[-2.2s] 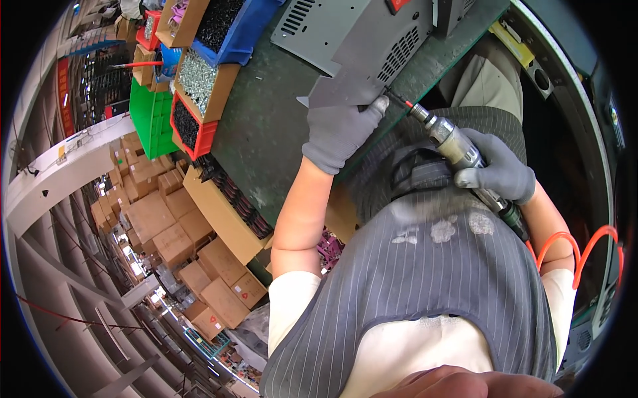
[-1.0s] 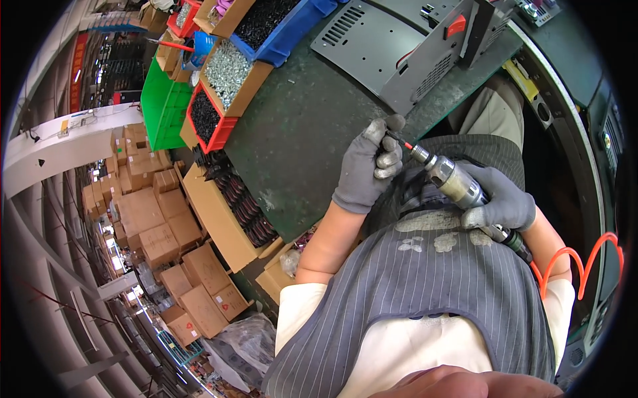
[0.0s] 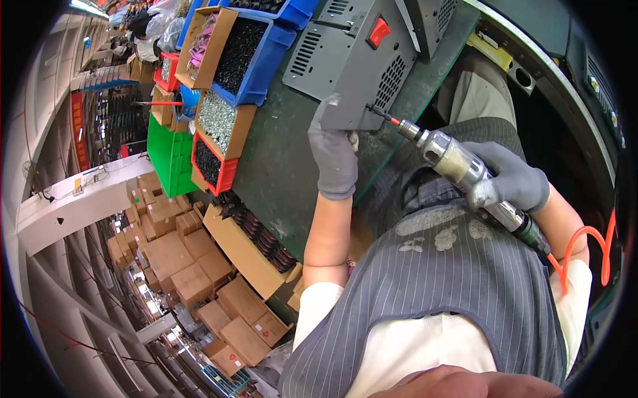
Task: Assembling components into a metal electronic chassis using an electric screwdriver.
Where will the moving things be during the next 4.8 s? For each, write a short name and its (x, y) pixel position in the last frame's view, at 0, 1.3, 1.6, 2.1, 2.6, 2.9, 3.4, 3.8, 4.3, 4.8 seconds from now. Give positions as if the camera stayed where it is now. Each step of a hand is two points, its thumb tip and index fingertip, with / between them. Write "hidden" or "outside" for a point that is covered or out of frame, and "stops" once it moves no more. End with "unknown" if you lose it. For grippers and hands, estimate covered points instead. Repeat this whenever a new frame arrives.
pneumatic screwdriver with orange hose: (463, 169) (465, 177) (485, 151) (493, 84) (468, 62) (467, 97) (566, 105) (559, 83) (528, 48) (528, 48)
gray L-shaped metal chassis with red switch: (357, 66) (354, 72) (354, 72) (354, 83) (359, 90) (357, 84) (357, 84) (357, 84) (356, 69) (308, 206)
gray L-shaped metal chassis with red switch: (429, 20) (429, 20) (429, 20) (429, 20) (429, 20) (429, 20) (429, 20) (429, 20) (429, 20) (401, 10)
left hand: (329, 105)/(344, 95) (385, 131)/(392, 148) (401, 153)/(402, 164) (374, 87)/(374, 72) (358, 51)/(358, 49) (264, 44)/(243, 45) (276, 58)/(237, 56) (286, 89)/(249, 78) (379, 119)/(355, 91) (228, 216)/(236, 197)
right hand: (476, 204)/(446, 166) (482, 225)/(459, 186) (487, 206)/(467, 170) (489, 150)/(470, 126) (494, 144)/(467, 112) (491, 156)/(468, 120) (563, 136)/(560, 131) (546, 88)/(544, 100) (491, 70)/(483, 58) outside

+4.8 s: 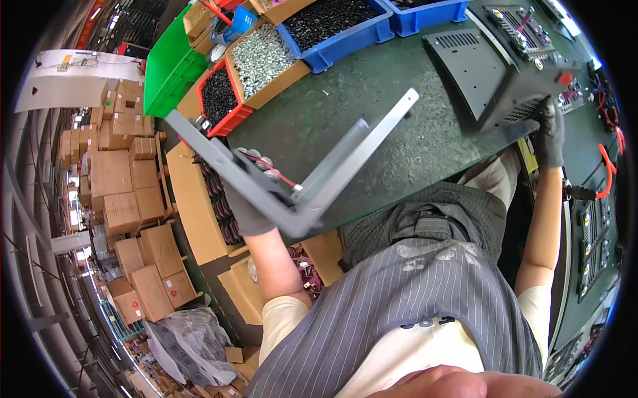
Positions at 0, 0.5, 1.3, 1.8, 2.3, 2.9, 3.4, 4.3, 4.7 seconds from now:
gray L-shaped metal chassis with red switch: (311, 194) (283, 179) (308, 148) (319, 149) (321, 152) (313, 153) (298, 169) stops
gray L-shaped metal chassis with red switch: (498, 88) (412, 99) (456, 93) (456, 93) (456, 93) (456, 93) (456, 93) (453, 87) (446, 91)
black front panel with circuit board and terminals: (566, 92) (566, 92) (559, 81) (562, 87) (433, 53) (339, 71) stops
left hand: (223, 165)/(243, 148) (263, 175)/(243, 154) (333, 152)/(314, 134) (335, 150)/(316, 128) (331, 156)/(315, 136) (335, 153)/(317, 139) (328, 151)/(310, 125) (442, 99)/(449, 64) (444, 97)/(436, 72)
right hand: (552, 102)/(540, 88) (415, 68)/(411, 53) (595, 92)/(598, 108) (570, 101)/(565, 105) outside (361, 78)/(338, 53) unknown

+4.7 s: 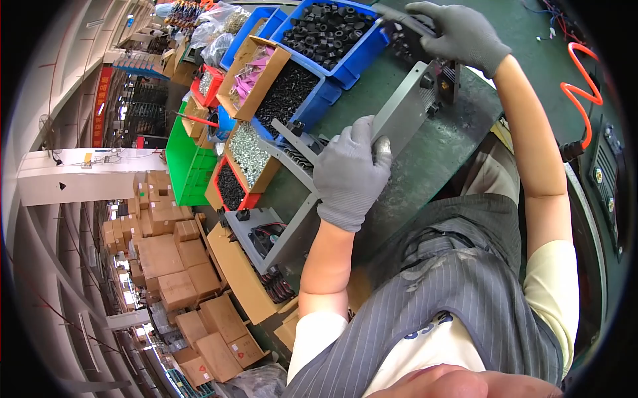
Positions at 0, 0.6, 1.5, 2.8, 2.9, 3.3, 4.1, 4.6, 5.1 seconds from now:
pneumatic screwdriver with orange hose: (569, 151) (569, 151) (569, 151) (569, 147) (564, 150) (558, 162) (510, 197) (502, 206) (517, 201)
black front panel with circuit board and terminals: (419, 35) (398, 51) (396, 57) stops
left hand: (385, 141)/(370, 122) (389, 142)/(375, 129) (229, 200)/(218, 186) (225, 180)/(226, 173) (220, 186)/(222, 178) (202, 186)/(205, 177) (394, 202)/(409, 194) (416, 144)/(433, 140) (429, 141)/(446, 138)
right hand: (431, 37)/(411, 2) (416, 55)/(400, 41) (499, 85)/(483, 74) (601, 133)/(597, 134) (581, 133)/(576, 135) (554, 157)/(544, 153) (522, 214)/(514, 167) (509, 236)/(483, 199) (512, 241)/(486, 203)

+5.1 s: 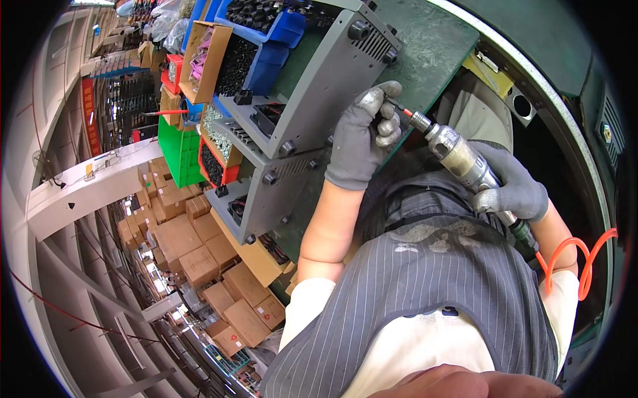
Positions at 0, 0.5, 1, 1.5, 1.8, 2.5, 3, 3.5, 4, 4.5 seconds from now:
pneumatic screwdriver with orange hose: (469, 165) (468, 161) (474, 159) (473, 100) (467, 98) (461, 93) (477, 138) (467, 142) (445, 168) (472, 134)
left hand: (372, 91)/(395, 84) (387, 90)/(402, 90) (396, 89)/(410, 89) (360, 72)/(333, 55) (352, 71)/(330, 61) (351, 79)/(343, 62) (355, 112)/(373, 105) (377, 103)/(394, 94) (370, 102)/(391, 101) (393, 107)/(405, 103)
right hand: (483, 207)/(456, 156) (473, 202)/(465, 150) (484, 204)/(464, 152) (482, 136)/(464, 97) (473, 135)/(458, 95) (471, 122)/(456, 84) (482, 167)/(472, 123) (482, 172)/(467, 138) (466, 208)/(449, 159) (490, 186)/(461, 125)

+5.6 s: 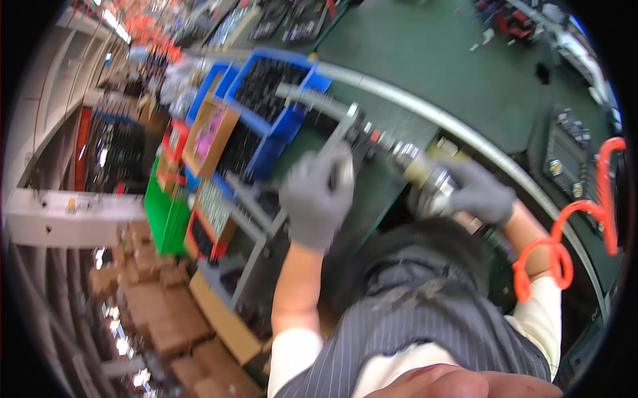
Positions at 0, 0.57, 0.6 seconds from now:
pneumatic screwdriver with orange hose: (435, 182) (441, 201) (440, 205)
left hand: (349, 164)/(347, 155) (355, 204)/(366, 190) (355, 204)/(366, 190)
right hand: (438, 208)/(421, 179) (442, 229)/(431, 198) (444, 235)/(433, 205)

